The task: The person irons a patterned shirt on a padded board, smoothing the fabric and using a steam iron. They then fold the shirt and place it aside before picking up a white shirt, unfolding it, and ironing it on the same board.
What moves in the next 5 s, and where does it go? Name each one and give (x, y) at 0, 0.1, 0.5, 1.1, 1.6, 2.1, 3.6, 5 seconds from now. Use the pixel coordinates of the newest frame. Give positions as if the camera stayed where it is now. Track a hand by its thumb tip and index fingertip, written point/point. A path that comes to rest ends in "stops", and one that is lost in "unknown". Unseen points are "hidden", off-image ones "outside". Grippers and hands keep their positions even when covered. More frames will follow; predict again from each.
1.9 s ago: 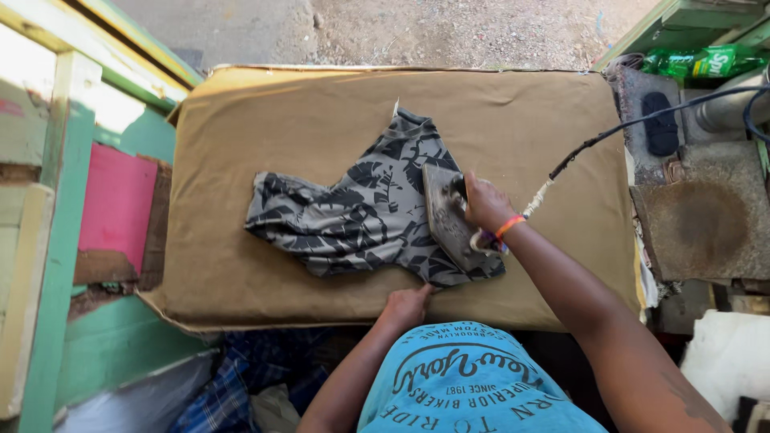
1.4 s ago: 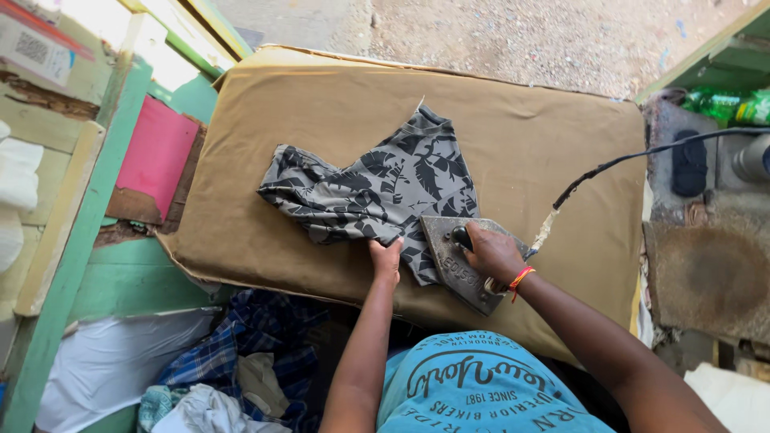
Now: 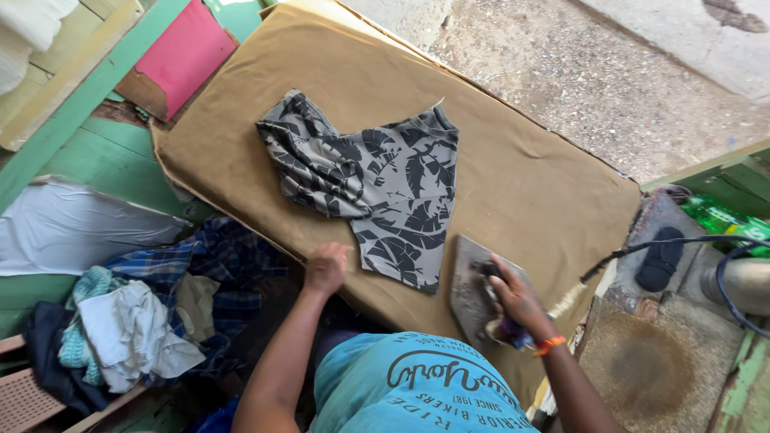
grey leaf-patterned T-shirt: (375, 186) (375, 186) (364, 188) (348, 171) (365, 176) (350, 174) (371, 179) (268, 175)
metal iron with black handle: (487, 292) (505, 306) (531, 336) (501, 299) (396, 254) (394, 211) (527, 317) hidden
left hand: (343, 254)/(349, 251) (355, 270)/(364, 266) (363, 221)/(369, 222) (362, 187)/(365, 192) (345, 255)/(350, 251) (369, 243)/(362, 252) (423, 292)/(430, 287) (11, 174)/(17, 179)
right hand: (493, 279)/(493, 255) (519, 292)/(521, 268) (541, 323)/(548, 329) (515, 300)/(524, 296) (413, 260)/(417, 250) (410, 221)/(416, 210) (548, 300)/(555, 281) (596, 163)/(606, 149)

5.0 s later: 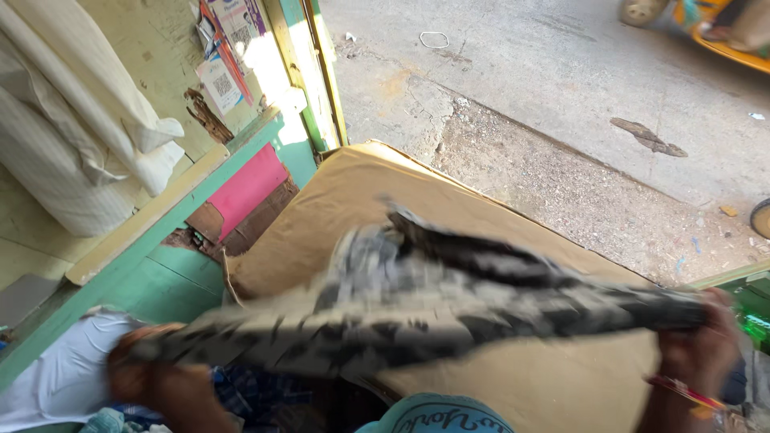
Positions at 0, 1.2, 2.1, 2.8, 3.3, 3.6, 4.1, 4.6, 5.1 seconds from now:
grey leaf-patterned T-shirt: (409, 307) (391, 279) (395, 213) (403, 232) (450, 295) (473, 305) (476, 293) (462, 284) (464, 277)
left hand: (155, 327)/(158, 332) (324, 415)/(324, 422) (230, 202)/(231, 193) (391, 388)/(382, 385) outside outside (408, 375)/(408, 371) (380, 357)/(381, 356) (370, 360)/(378, 351)
right hand: (697, 282)/(700, 271) (487, 347)/(482, 353) (588, 147)/(580, 148) (568, 190)/(556, 185) (585, 265)/(579, 260) (610, 279)/(609, 275) (569, 424)/outside (548, 430)/outside outside

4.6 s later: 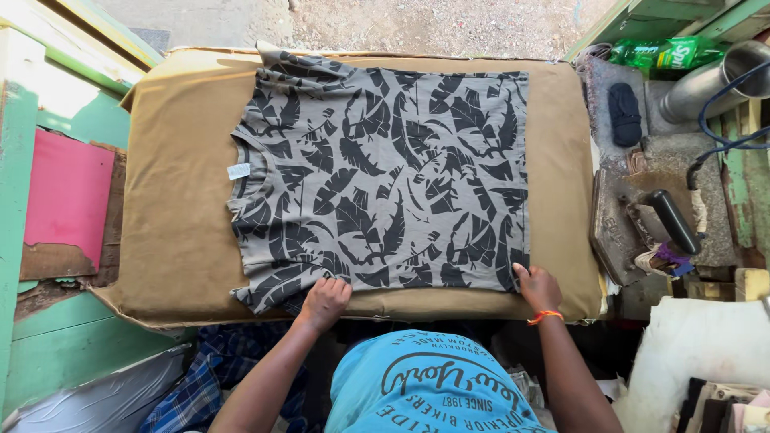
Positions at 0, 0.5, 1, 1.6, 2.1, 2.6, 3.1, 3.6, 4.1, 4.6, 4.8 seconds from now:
grey leaf-patterned T-shirt: (385, 180) (384, 172) (394, 179) (394, 179) (394, 179) (397, 177) (377, 156) (360, 139) (374, 147) (360, 159) (356, 169)
metal iron with black handle: (647, 229) (647, 229) (647, 229) (647, 229) (647, 229) (594, 203) (390, 209) (283, 194) (264, 199) (253, 224) (269, 226)
left hand: (344, 293)/(344, 292) (337, 299)/(340, 286) (475, 258)/(459, 223) (498, 242)/(480, 211) (528, 279)/(524, 249) (261, 230)/(256, 229) (285, 221)/(280, 234) (279, 222)/(279, 234) (303, 256)/(310, 267) (283, 276)/(281, 280) (304, 272)/(302, 280)
right hand: (516, 262)/(529, 278) (523, 263)/(539, 256) (464, 207)/(463, 182) (440, 188)/(435, 160) (577, 145)/(585, 130) (598, 205)/(605, 187) (394, 210)/(404, 194) (291, 198)/(305, 179) (269, 203)/(280, 182) (256, 230)/(248, 207) (270, 216)/(259, 205)

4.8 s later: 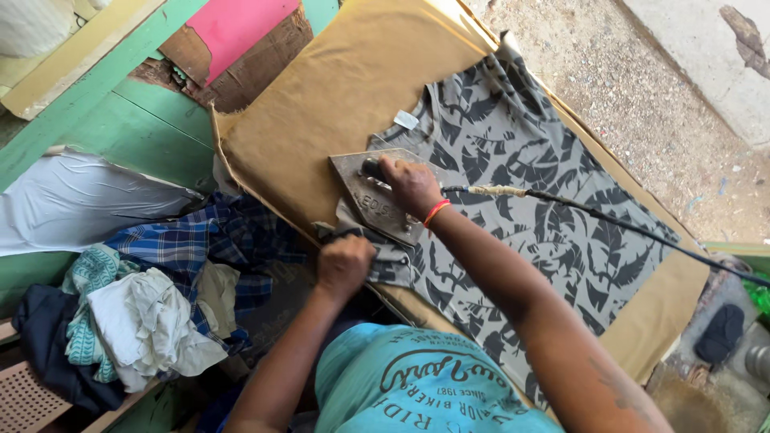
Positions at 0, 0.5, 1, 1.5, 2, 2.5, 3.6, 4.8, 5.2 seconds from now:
grey leaf-patterned T-shirt: (505, 216) (502, 213) (522, 233) (502, 221) (509, 218) (493, 225) (502, 225) (497, 223) (496, 226)
metal iron with black handle: (383, 190) (465, 261) (456, 311) (467, 310) (475, 316) (561, 395) (519, 345) (445, 117) (428, 148)
left hand: (369, 247)/(362, 253) (367, 269)/(364, 273) (385, 336)/(371, 340) (452, 306)/(468, 299) (454, 312)/(465, 307) (536, 393)/(542, 384) (352, 171)/(342, 168) (372, 153)/(364, 161) (371, 151)/(363, 163)
right hand: (385, 179)/(385, 164) (480, 248)/(477, 231) (449, 293)/(462, 285) (563, 406)/(548, 408) (537, 406)/(528, 412) (540, 424)/(530, 421) (516, 347)/(520, 352) (462, 102)/(483, 88) (450, 130)/(482, 128)

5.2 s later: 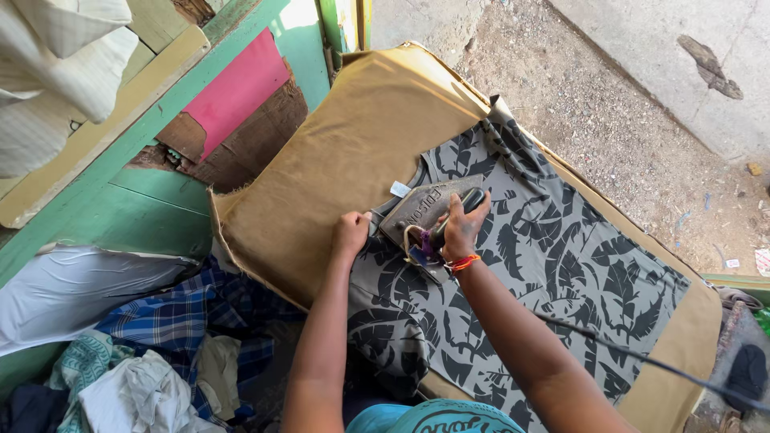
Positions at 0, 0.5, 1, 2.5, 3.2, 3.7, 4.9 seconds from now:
metal iron with black handle: (436, 220) (432, 221) (470, 224) (533, 299) (535, 360) (591, 294) outside
left hand: (373, 215)/(365, 226) (351, 275)/(345, 285) (347, 263)/(342, 271) (479, 302)/(478, 271) (481, 314)/(485, 281) (493, 376)/(482, 337) (337, 242)/(324, 256)
right hand: (453, 196)/(484, 189) (448, 194)/(479, 186) (479, 194)/(476, 174) (554, 304)/(577, 265) (551, 366)/(560, 345) (606, 282)/(612, 249) outside

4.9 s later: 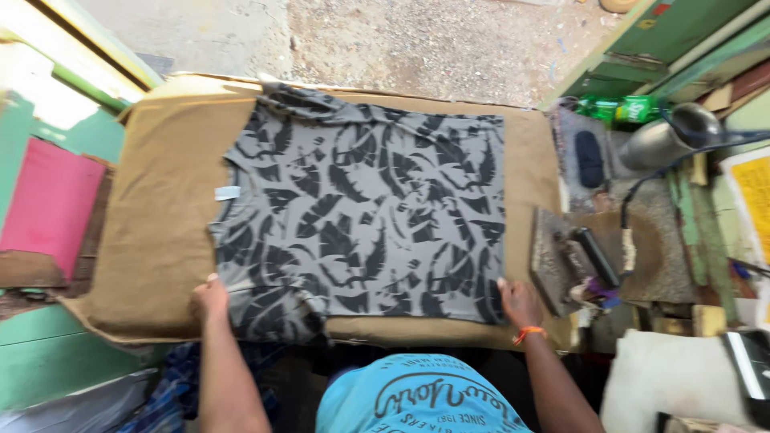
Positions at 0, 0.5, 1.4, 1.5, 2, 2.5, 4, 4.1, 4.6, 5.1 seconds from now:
grey leaf-patterned T-shirt: (361, 210) (357, 206) (352, 270) (347, 266) (357, 272) (369, 269) (367, 248) (368, 234) (371, 267) (376, 270)
metal iron with black handle: (575, 262) (575, 262) (575, 262) (575, 262) (575, 262) (575, 262) (407, 271) (388, 264) (379, 208) (372, 183)
left hand: (212, 270)/(214, 289) (217, 268)/(212, 278) (234, 354)/(230, 350) (277, 337)/(278, 335) (509, 339)/(515, 333) (509, 341)/(506, 336) (339, 186)/(343, 185) (345, 186)/(348, 184) (343, 181)/(344, 181) (233, 225)/(230, 235)
right hand: (507, 276)/(515, 285) (508, 269)/(515, 286) (509, 317)/(513, 324) (505, 286)/(505, 290) (483, 183)/(481, 181) (472, 180)/(475, 177) (403, 280)/(418, 266) (387, 273)/(401, 259) (373, 215)/(389, 204) (380, 182)/(380, 172)

